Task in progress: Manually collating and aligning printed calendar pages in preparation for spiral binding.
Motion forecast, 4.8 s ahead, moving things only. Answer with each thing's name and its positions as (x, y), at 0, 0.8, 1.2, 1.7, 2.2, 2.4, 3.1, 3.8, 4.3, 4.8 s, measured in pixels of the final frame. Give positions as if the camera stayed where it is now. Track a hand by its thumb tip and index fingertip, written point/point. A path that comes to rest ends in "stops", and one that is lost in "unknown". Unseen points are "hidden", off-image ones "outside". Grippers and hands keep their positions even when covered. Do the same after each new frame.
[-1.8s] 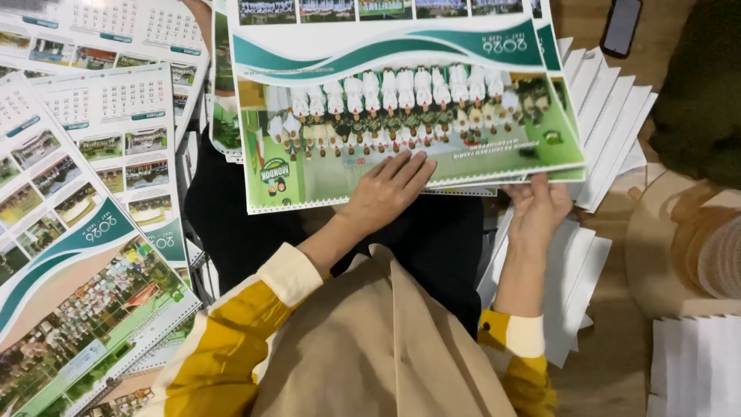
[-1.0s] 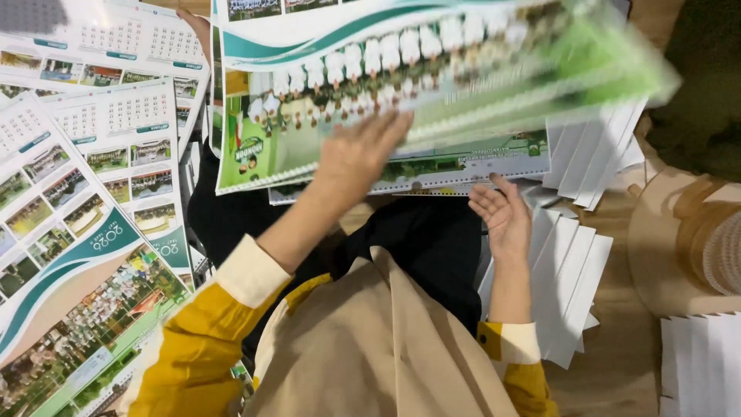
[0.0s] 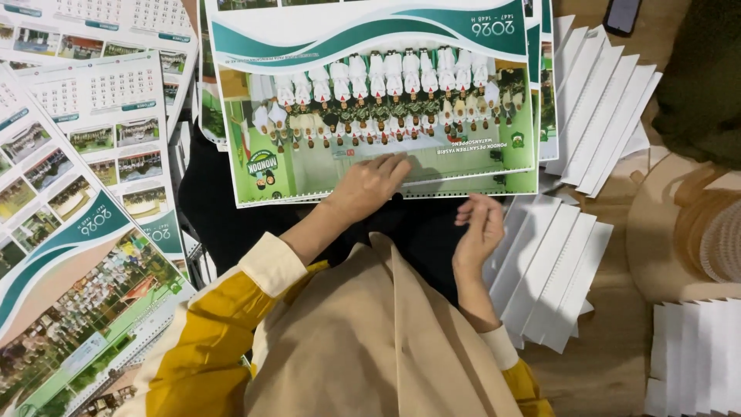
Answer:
stack of loose punched calendar pages: (376, 93) (373, 92) (428, 99) (431, 80) (433, 83) (431, 91) (428, 89) (429, 86) (431, 92) (428, 97)
left hand: (406, 170)/(404, 163) (413, 170)/(416, 165) (347, 71)/(341, 45) (454, 198)/(459, 180) (460, 200)/(465, 175) (456, 186)/(465, 172) (443, 143)/(483, 140) (454, 199)/(465, 201) (447, 195)/(481, 192) (449, 208)/(466, 169)
right hand: (485, 202)/(473, 197) (527, 186)/(535, 177) (550, 198)/(561, 189) (578, 214)/(589, 210) (545, 200)/(546, 190) (521, 198)/(527, 174) (525, 208)/(578, 207) (552, 207)/(584, 206) (584, 222)/(589, 215) (553, 222)/(542, 214)

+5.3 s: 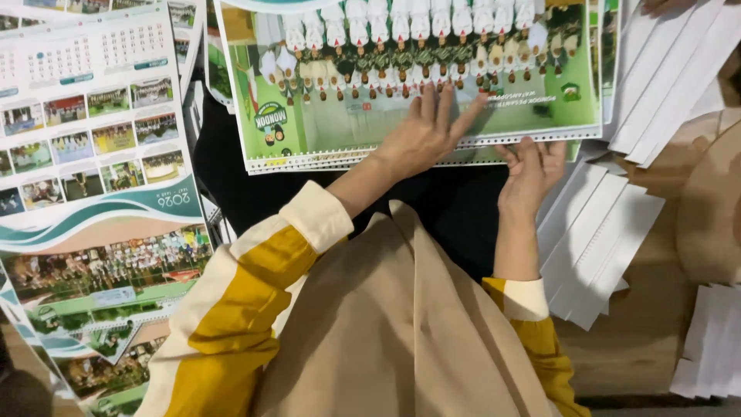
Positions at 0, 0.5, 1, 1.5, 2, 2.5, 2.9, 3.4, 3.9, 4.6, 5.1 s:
stack of loose punched calendar pages: (417, 64) (433, 38) (425, 28) (434, 21) (404, 29) (381, 24) (374, 16) (321, 43) (357, 25) (369, 4) (477, 81)
spiral-bound calendar with peach and teal cover: (93, 191) (93, 191) (93, 191) (93, 191) (93, 191) (93, 191) (93, 191) (93, 191) (68, 228) outside outside
left hand: (454, 124)/(485, 95) outside/(185, 10) outside outside (387, 45)/(388, 22) (442, 149)/(440, 143) (438, 154)/(437, 145) (322, 140)/(305, 114) (199, 202)/(137, 201) outside (379, 64)/(383, 47)
right hand: (525, 137)/(554, 122) (545, 152)/(540, 163) (527, 142)/(536, 148) (524, 134)/(521, 146) (516, 131)/(523, 140) (508, 139)/(512, 131) (507, 138)/(511, 132) (522, 146)/(546, 130) (533, 139)/(515, 147) (522, 147)/(535, 153) (518, 151)/(511, 155)

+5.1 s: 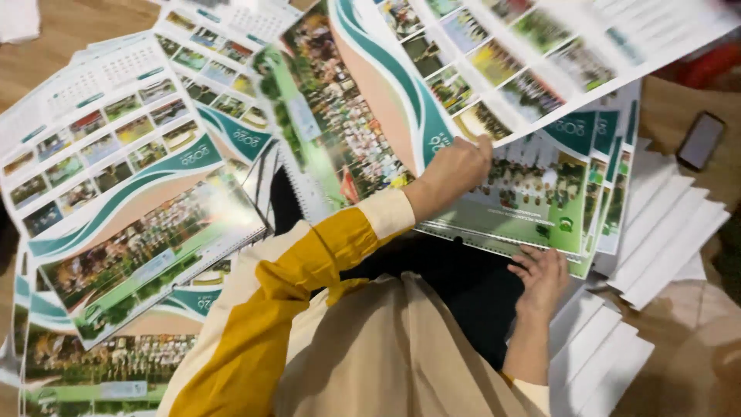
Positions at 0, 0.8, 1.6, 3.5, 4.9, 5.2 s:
stack of loose punched calendar pages: (538, 185) (629, 185) stops
spiral-bound calendar with peach and teal cover: (457, 70) (443, 117) (460, 118) (447, 110) (479, 124) (482, 106)
left hand: (471, 150)/(478, 140) (493, 216)/(492, 190) (431, 247)/(431, 239) outside (267, 153)/(298, 154) (427, 120)/(432, 107)
right hand: (554, 249)/(546, 251) (451, 237)/(465, 226) (510, 248)/(527, 234) (491, 171)/(507, 174) (583, 207)/(599, 210) (568, 241)/(570, 216)

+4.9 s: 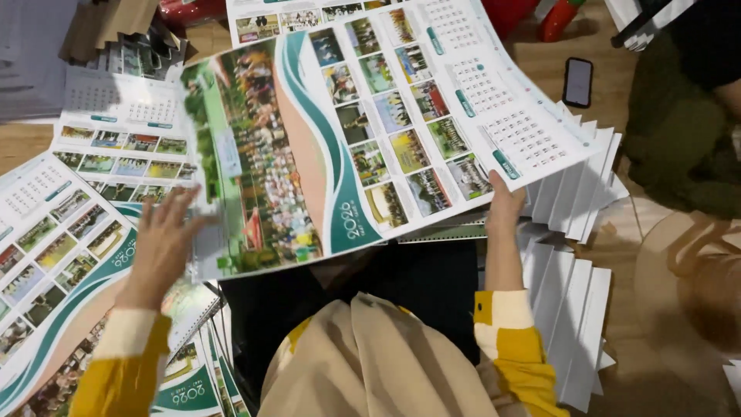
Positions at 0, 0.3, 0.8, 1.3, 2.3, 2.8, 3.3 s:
spiral-bound calendar with peach and teal cover: (376, 139) (353, 129) (324, 144) (326, 154) (358, 162) (358, 164) (359, 170)
left hand: (184, 231)/(216, 221) (303, 158)/(316, 142) (415, 213)/(422, 199) (454, 217)/(457, 194) (282, 193)/(286, 178) (225, 198)/(224, 174) (223, 200)/(219, 174)
right hand: (492, 179)/(507, 177) (474, 216)/(467, 195) (422, 253)/(442, 203) (442, 237)/(463, 190) (559, 210)/(551, 225) (530, 222)/(538, 222) (539, 225)/(534, 225)

